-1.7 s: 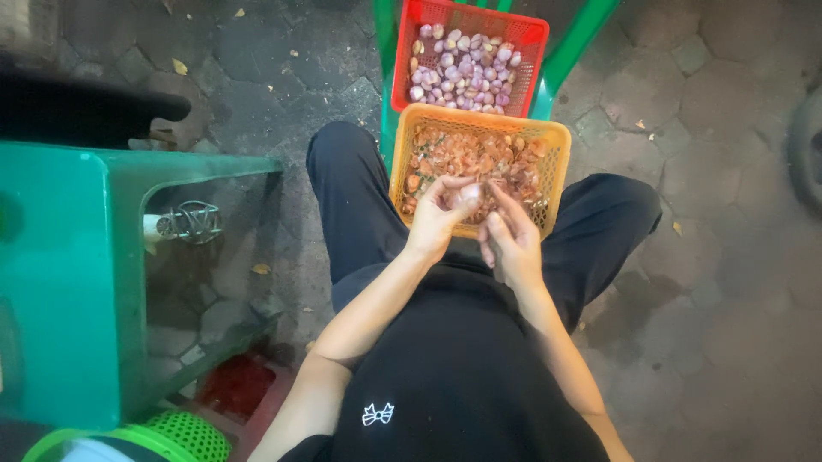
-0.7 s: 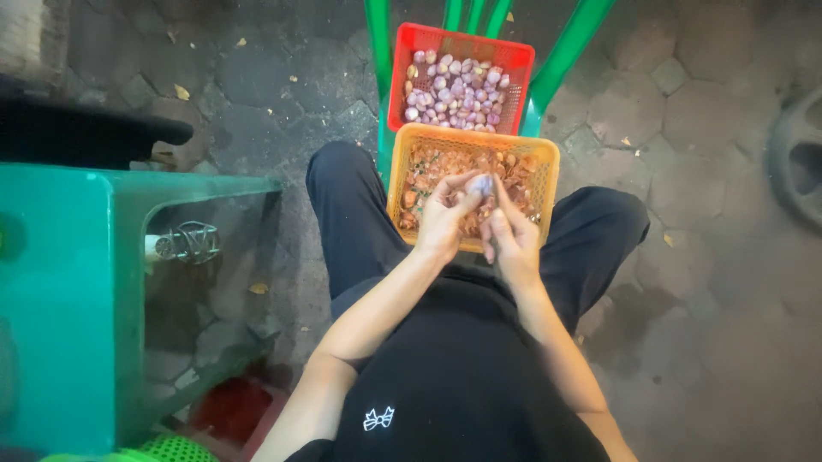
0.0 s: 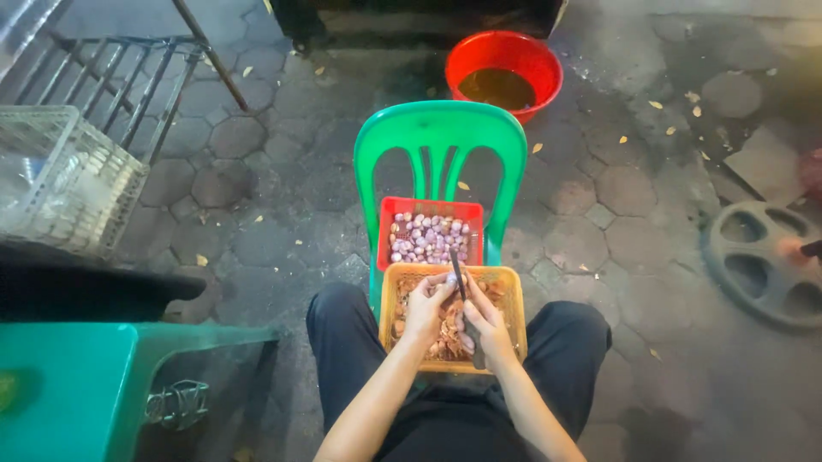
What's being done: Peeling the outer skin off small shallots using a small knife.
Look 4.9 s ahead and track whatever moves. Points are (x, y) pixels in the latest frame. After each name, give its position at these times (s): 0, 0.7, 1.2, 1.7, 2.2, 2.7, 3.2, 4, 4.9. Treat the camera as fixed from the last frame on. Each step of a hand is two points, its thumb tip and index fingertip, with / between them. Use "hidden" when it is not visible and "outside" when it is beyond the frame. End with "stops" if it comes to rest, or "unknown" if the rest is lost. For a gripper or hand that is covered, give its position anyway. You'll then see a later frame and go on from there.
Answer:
small dark-bladed knife: (465, 303) (471, 302) (477, 290) (474, 281) (480, 290) (494, 282) (498, 292) (476, 297) (459, 287)
small purple shallot: (451, 278) (455, 280) (459, 273) (453, 263) (461, 265) (464, 265) (459, 269) hidden hidden
left hand: (448, 282)/(448, 274) (448, 281)/(449, 276) (456, 278)/(460, 269) (447, 261)/(452, 252) (459, 268)/(462, 259) (453, 267)/(465, 256) (448, 268)/(455, 258) (428, 225)/(431, 235) (452, 270)/(455, 259)
right hand: (471, 303)/(468, 276) (474, 306)/(462, 294) (483, 295)/(479, 273) (482, 286)/(472, 264) (484, 291)/(473, 269) (497, 281)/(487, 261) (499, 285)/(498, 266) (480, 293)/(475, 291) (460, 302)/(472, 263)

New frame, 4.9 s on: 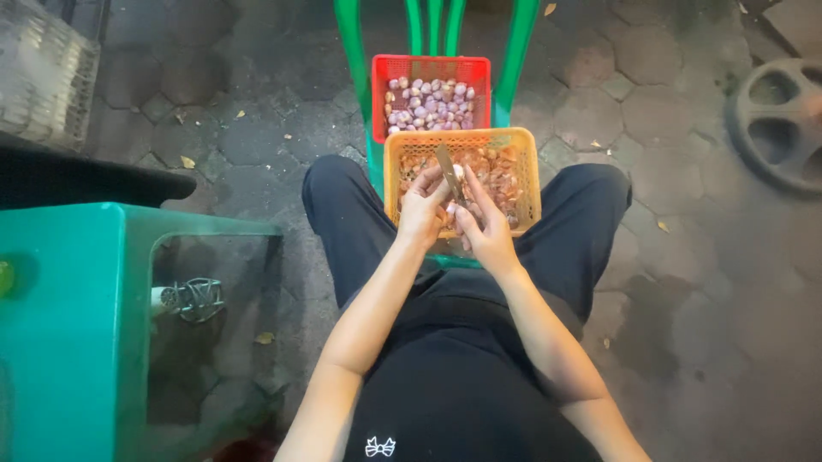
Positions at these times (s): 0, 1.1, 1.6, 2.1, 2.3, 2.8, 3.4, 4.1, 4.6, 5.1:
small dark-bladed knife: (457, 195) (463, 192) (474, 194) (478, 210) (461, 196) (465, 218) (494, 218) (479, 203) (467, 217) (464, 227)
small purple shallot: (456, 173) (457, 176) (460, 179) (447, 170) (449, 169) (452, 183) (468, 197) (459, 204) stops
left hand: (448, 178)/(450, 167) (452, 182)/(450, 170) (453, 185)/(455, 168) (445, 175)/(447, 160) (444, 174)/(447, 160) (451, 183)/(452, 174) (450, 196)/(454, 187) (454, 210)/(457, 200) (456, 203)/(457, 195) (455, 205)/(458, 191)
right hand: (458, 212)/(470, 168) (463, 205)/(468, 171) (480, 196)/(468, 181) (483, 193)/(479, 173) (462, 201)/(468, 167) (466, 216)/(466, 182) (492, 216)/(483, 204) (483, 211)/(463, 197) (474, 220)/(460, 206) (472, 227)/(462, 204)

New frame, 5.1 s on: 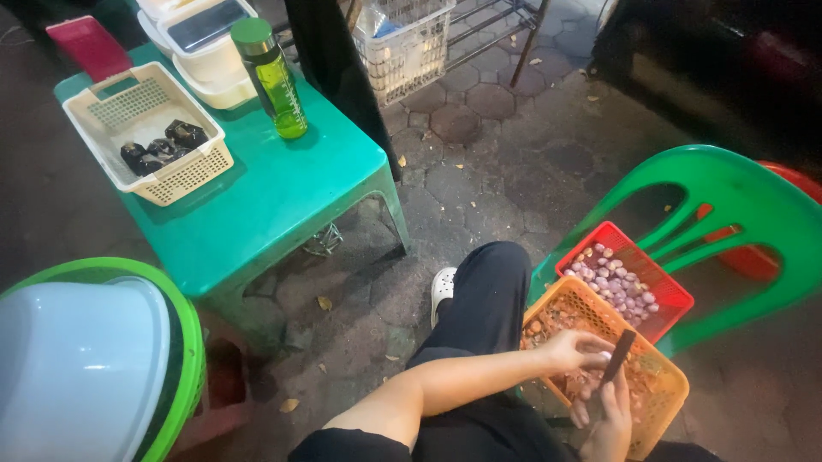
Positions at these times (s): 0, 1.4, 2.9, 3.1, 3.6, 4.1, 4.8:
small dark-bladed knife: (606, 380) (603, 375) (617, 359) (612, 358) (621, 365) (630, 374) (607, 383)
small purple shallot: (605, 358) (602, 365) (608, 336) (607, 336) (604, 339) (600, 328) hidden
left hand: (604, 358)/(614, 350) (599, 355)/(603, 355) (602, 328)/(600, 331) (603, 329)/(604, 331) (602, 328)/(605, 331) (600, 323)/(614, 321) (559, 310)/(559, 307)
right hand: (615, 387)/(619, 362) (611, 396)/(611, 369) (616, 365)/(630, 343) (620, 367)/(633, 345) (625, 369)/(626, 345) (634, 375)/(642, 357) (616, 379)/(627, 367)

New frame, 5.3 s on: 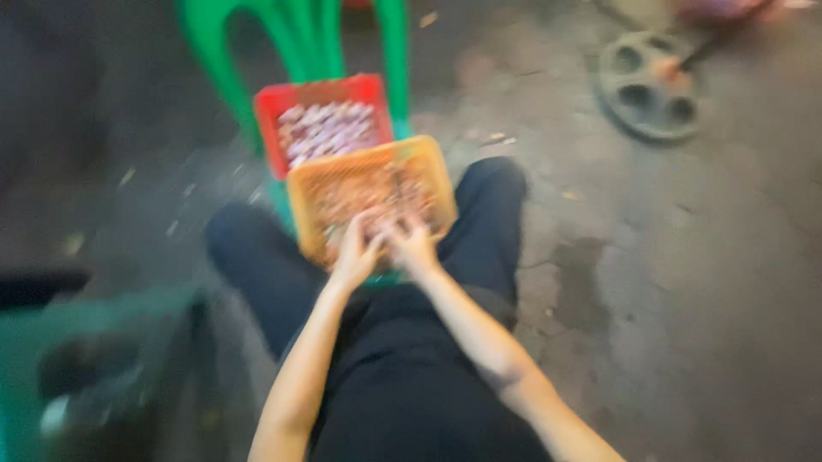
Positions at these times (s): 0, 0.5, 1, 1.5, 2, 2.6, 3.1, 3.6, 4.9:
small dark-bladed knife: (399, 216) (400, 222) (389, 228) (373, 229) (377, 223) (377, 235) (384, 233) (390, 238) (376, 255)
left hand: (385, 238)/(380, 215) (359, 238)/(364, 232) (362, 236)/(362, 223) (365, 220)/(365, 214) (369, 223)/(369, 216) (366, 221)/(369, 212) (364, 221)/(367, 208) (365, 223)/(366, 209) (359, 235)/(354, 229)
right hand: (388, 223)/(389, 219) (384, 229)/(383, 234) (381, 233)/(377, 219) (376, 247)/(375, 208) (379, 237)/(377, 210) (382, 237)/(372, 212) (390, 233)/(374, 213) (390, 231)/(384, 203) (369, 261)/(362, 238)

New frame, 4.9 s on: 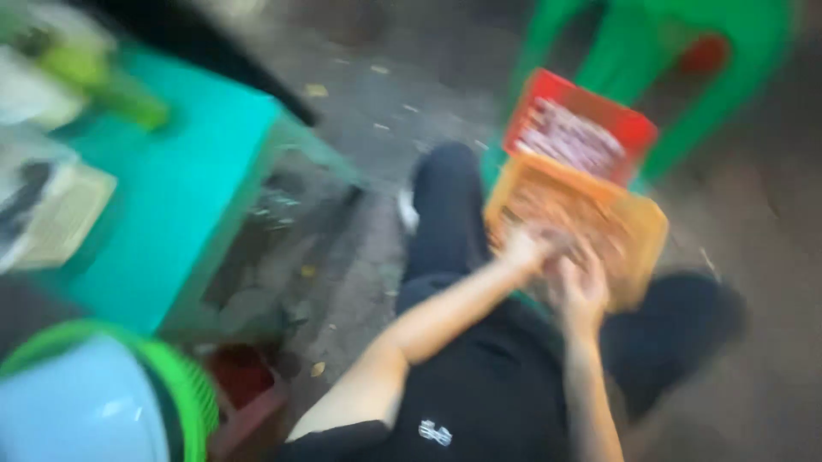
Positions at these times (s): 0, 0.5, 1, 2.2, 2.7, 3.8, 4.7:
small dark-bladed knife: (570, 267) (587, 266) (602, 264) (590, 238) (612, 243) (615, 243) (615, 250)
left hand: (559, 237)/(557, 229) (581, 200)/(590, 209) (590, 237)/(590, 232) (583, 228)/(586, 217) (584, 225)/(591, 212) (588, 225)/(596, 212) (583, 230)/(590, 214)

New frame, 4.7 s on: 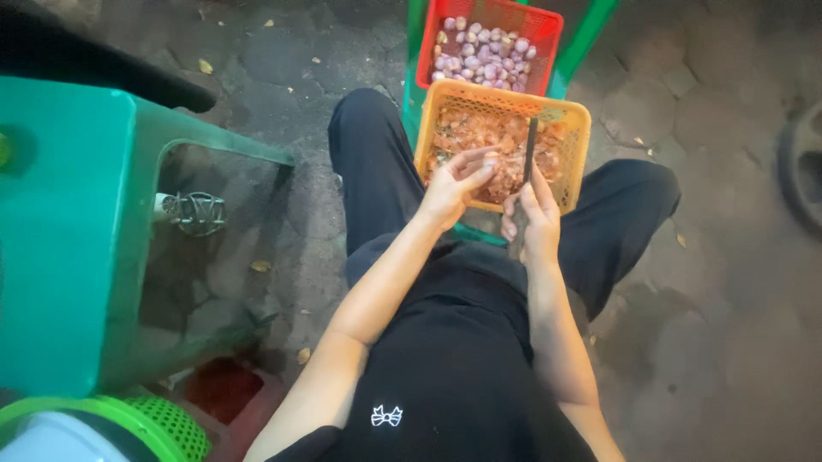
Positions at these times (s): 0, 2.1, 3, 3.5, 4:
small dark-bladed knife: (525, 184) hidden (494, 217) (486, 212) (493, 197)
small purple shallot: (491, 159) hidden (479, 174) stops
left hand: (491, 171)/(495, 151) (491, 198)/(492, 189) (475, 180)/(478, 168) (475, 179)/(473, 169) (474, 173)/(480, 160)
right hand: (528, 188)/(528, 159) (511, 219)/(517, 194) (495, 207)/(501, 171) (484, 207)/(491, 169) (493, 203)/(491, 171)

